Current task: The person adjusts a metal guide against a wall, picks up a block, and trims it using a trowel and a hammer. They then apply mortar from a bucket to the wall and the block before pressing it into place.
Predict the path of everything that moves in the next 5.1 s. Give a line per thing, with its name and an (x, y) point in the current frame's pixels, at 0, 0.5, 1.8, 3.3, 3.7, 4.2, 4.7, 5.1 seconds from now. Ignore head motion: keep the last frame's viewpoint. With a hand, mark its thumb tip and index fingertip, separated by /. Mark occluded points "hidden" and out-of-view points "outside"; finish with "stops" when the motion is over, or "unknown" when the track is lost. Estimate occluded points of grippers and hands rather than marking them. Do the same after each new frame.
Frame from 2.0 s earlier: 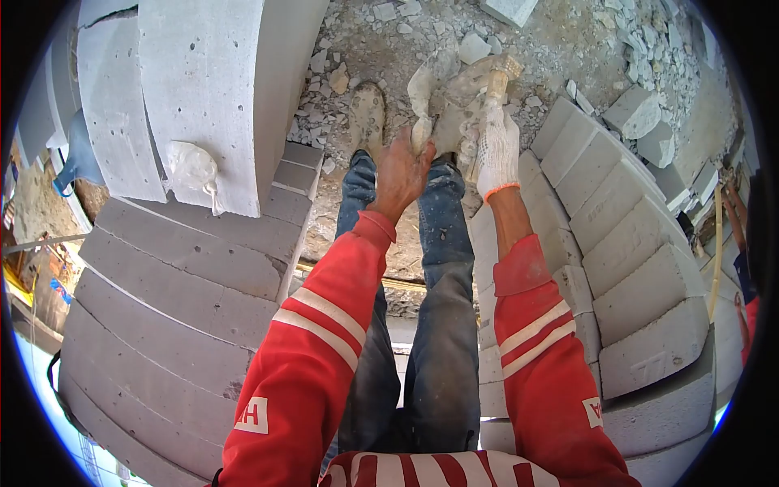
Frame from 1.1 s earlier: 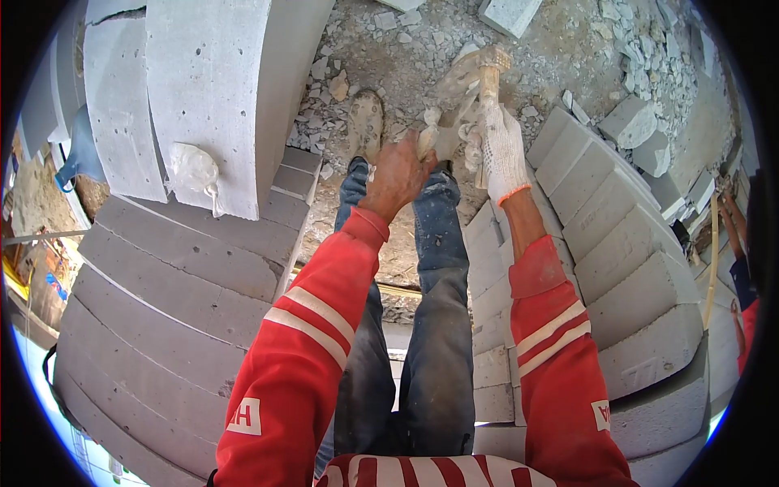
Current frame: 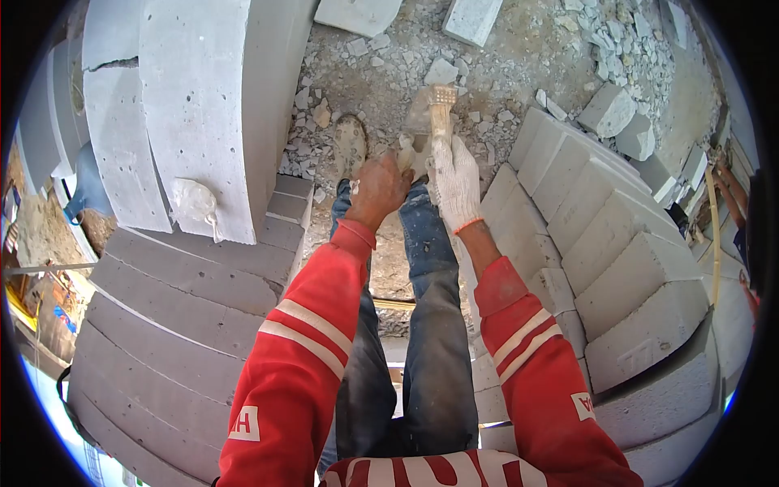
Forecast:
pointed trowel with wooden handle: (413, 134) (391, 171) hidden hidden outside outside outside (424, 23)
hammer with wooden handle: (441, 118) (648, 130) outside hidden hidden hidden hidden hidden
metal pincers: hidden hidden hidden hidden outside outside (462, 4) outside
left hand: (414, 169)/(396, 155) (369, 250)/(364, 240) unknown

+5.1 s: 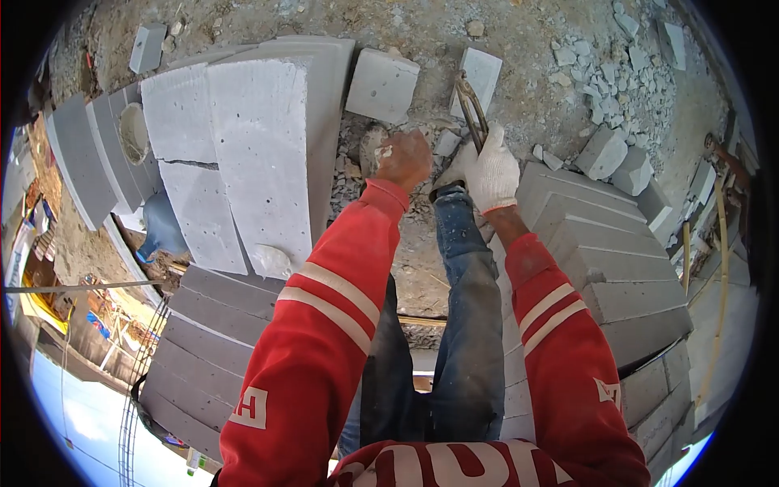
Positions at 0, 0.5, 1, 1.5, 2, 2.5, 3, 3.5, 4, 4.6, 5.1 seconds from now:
pointed trowel with wooden handle: (428, 129) (419, 152) (419, 148) (410, 152) (415, 151) (422, 150) (422, 137) (412, 116) stops
metal pincers: (472, 112) (457, 146) (445, 131) (438, 142) (439, 145) (443, 144) (493, 128) (446, 130) (447, 134) (462, 131) (437, 140)
left hand: (416, 154)/(411, 144) (415, 172)/(405, 165) (416, 167)/(403, 168) (419, 173)/(404, 181) (422, 167)/(414, 176) (424, 165)/(423, 169) (411, 168)/(410, 176) (415, 161)/(404, 162) (408, 165)/(399, 167) (413, 159)/(406, 162) (413, 164)/(406, 165)
right hand: (476, 150)/(489, 133) (461, 179)/(478, 161) (463, 161)/(471, 150) (461, 166)/(469, 151) (465, 159)/(467, 144) (470, 157)/(474, 142) (481, 152)/(496, 142) (459, 161)/(466, 147) (437, 172)/(442, 169) (453, 163)/(464, 160) (439, 167)/(448, 163)

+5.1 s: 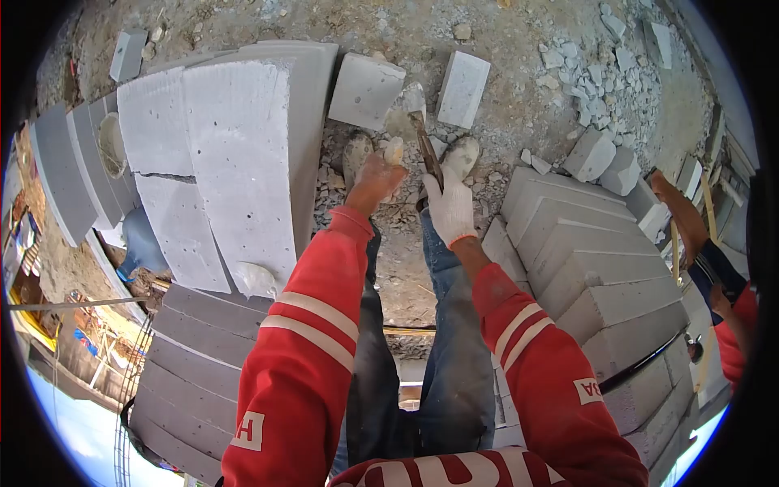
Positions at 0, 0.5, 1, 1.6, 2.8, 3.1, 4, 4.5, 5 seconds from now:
metal pincers: (427, 147) (425, 156) (424, 154) (443, 149) (421, 161) (431, 154) (461, 140) (422, 157) (420, 159)
left hand: (402, 172)/(394, 174) (406, 175)/(394, 167) (409, 178)/(400, 177) (401, 175)/(385, 165) (402, 182)/(386, 172) (399, 179)/(381, 166) (401, 173)/(392, 166) (402, 171)/(406, 173) (387, 154)/(395, 160)
right hand: (430, 175)/(438, 171) (428, 182)/(437, 181) (428, 179)/(438, 180) (434, 176)/(441, 183) (434, 181)/(444, 182) (438, 182)/(447, 181) (447, 174)/(455, 172) (427, 186)/(437, 178) (427, 187)/(435, 182)

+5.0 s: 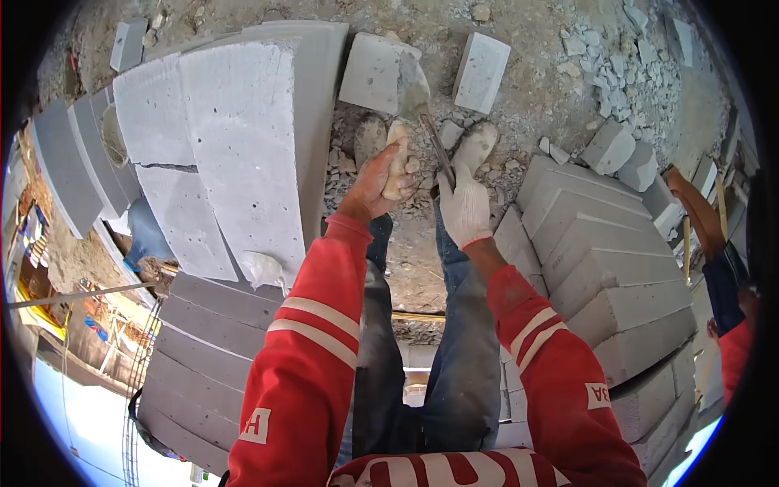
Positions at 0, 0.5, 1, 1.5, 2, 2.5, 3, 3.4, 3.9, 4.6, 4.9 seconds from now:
pointed trowel with wooden handle: (408, 107) (401, 105) (409, 101) (419, 118) (425, 120) (430, 119) (423, 169) (234, 320) outside hidden hidden
metal pincers: (437, 146) (431, 153) (433, 145) (433, 147) (444, 147) (457, 139) (624, 462) hidden hidden hidden hidden
left hand: (402, 141)/(411, 147) (402, 143)/(408, 146) (414, 154)/(410, 148) (416, 170)/(405, 160) (410, 169)/(393, 146) (416, 170)/(397, 150) (363, 273)/(364, 247) (223, 297)/(240, 307) unknown
right hand: (443, 176)/(452, 171) (436, 182)/(447, 179) (438, 174)/(448, 173) (446, 177)/(458, 173) (452, 177)/(464, 174) (453, 177)/(466, 173) outside/(610, 441) unknown

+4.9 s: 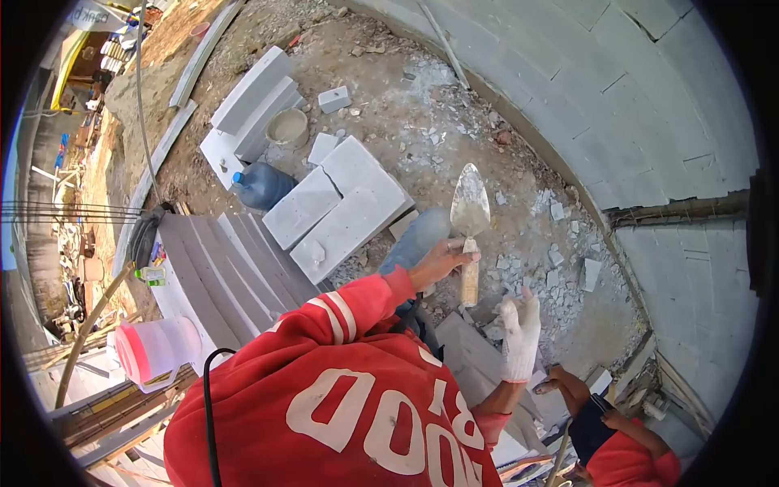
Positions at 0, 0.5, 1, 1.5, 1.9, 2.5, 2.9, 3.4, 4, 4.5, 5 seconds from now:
pointed trowel with wooden handle: (470, 222) (499, 139) (484, 66) (472, 22) outside (322, 28) (299, 59) (275, 109) (297, 126) (287, 108) (310, 49)
left hand: (477, 256)/(477, 255) (456, 22)/(441, 7) outside outside outside (290, 99)/(299, 104) (283, 128)/(285, 128) (283, 131)/(284, 130) (285, 145)/(284, 149) (233, 112)/(229, 114) (271, 73)/(263, 60)
right hand: (508, 303)/(524, 289) (502, 164)/(509, 173) (530, 160)/(534, 168) (480, 25)/(487, 30) (385, 5)/(388, 3) (333, 22)/(334, 21) (306, 51)/(306, 49) (280, 95)/(279, 96) (300, 112)/(301, 111) (297, 91)/(296, 92) (317, 44)/(317, 44)

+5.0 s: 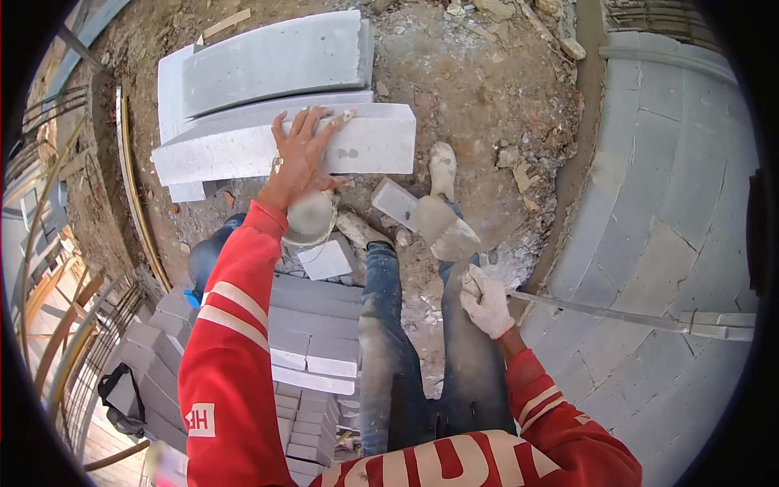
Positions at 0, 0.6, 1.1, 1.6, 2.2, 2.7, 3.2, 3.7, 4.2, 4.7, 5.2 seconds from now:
pointed trowel with wooden handle: (453, 237) (395, 182) (426, 174) (432, 171) (424, 155) (429, 161) (414, 186) (401, 194) (407, 158) (421, 163) (418, 188)
left hand: (339, 187)/(354, 119) (338, 174)/(346, 112) (340, 175)/(347, 112) (340, 175)/(347, 113) (352, 174)/(344, 112) (347, 174)/(344, 112) (339, 175)/(345, 112) stops
right hand: (462, 292)/(467, 275) (371, 231)/(385, 221) (412, 225)/(419, 213) (417, 221)/(415, 211) (408, 196)/(418, 188) (411, 202)/(417, 200) (396, 239)/(409, 229) (378, 237)/(393, 231) (388, 211)/(400, 204) (399, 202)/(405, 201) (399, 223)/(400, 224)

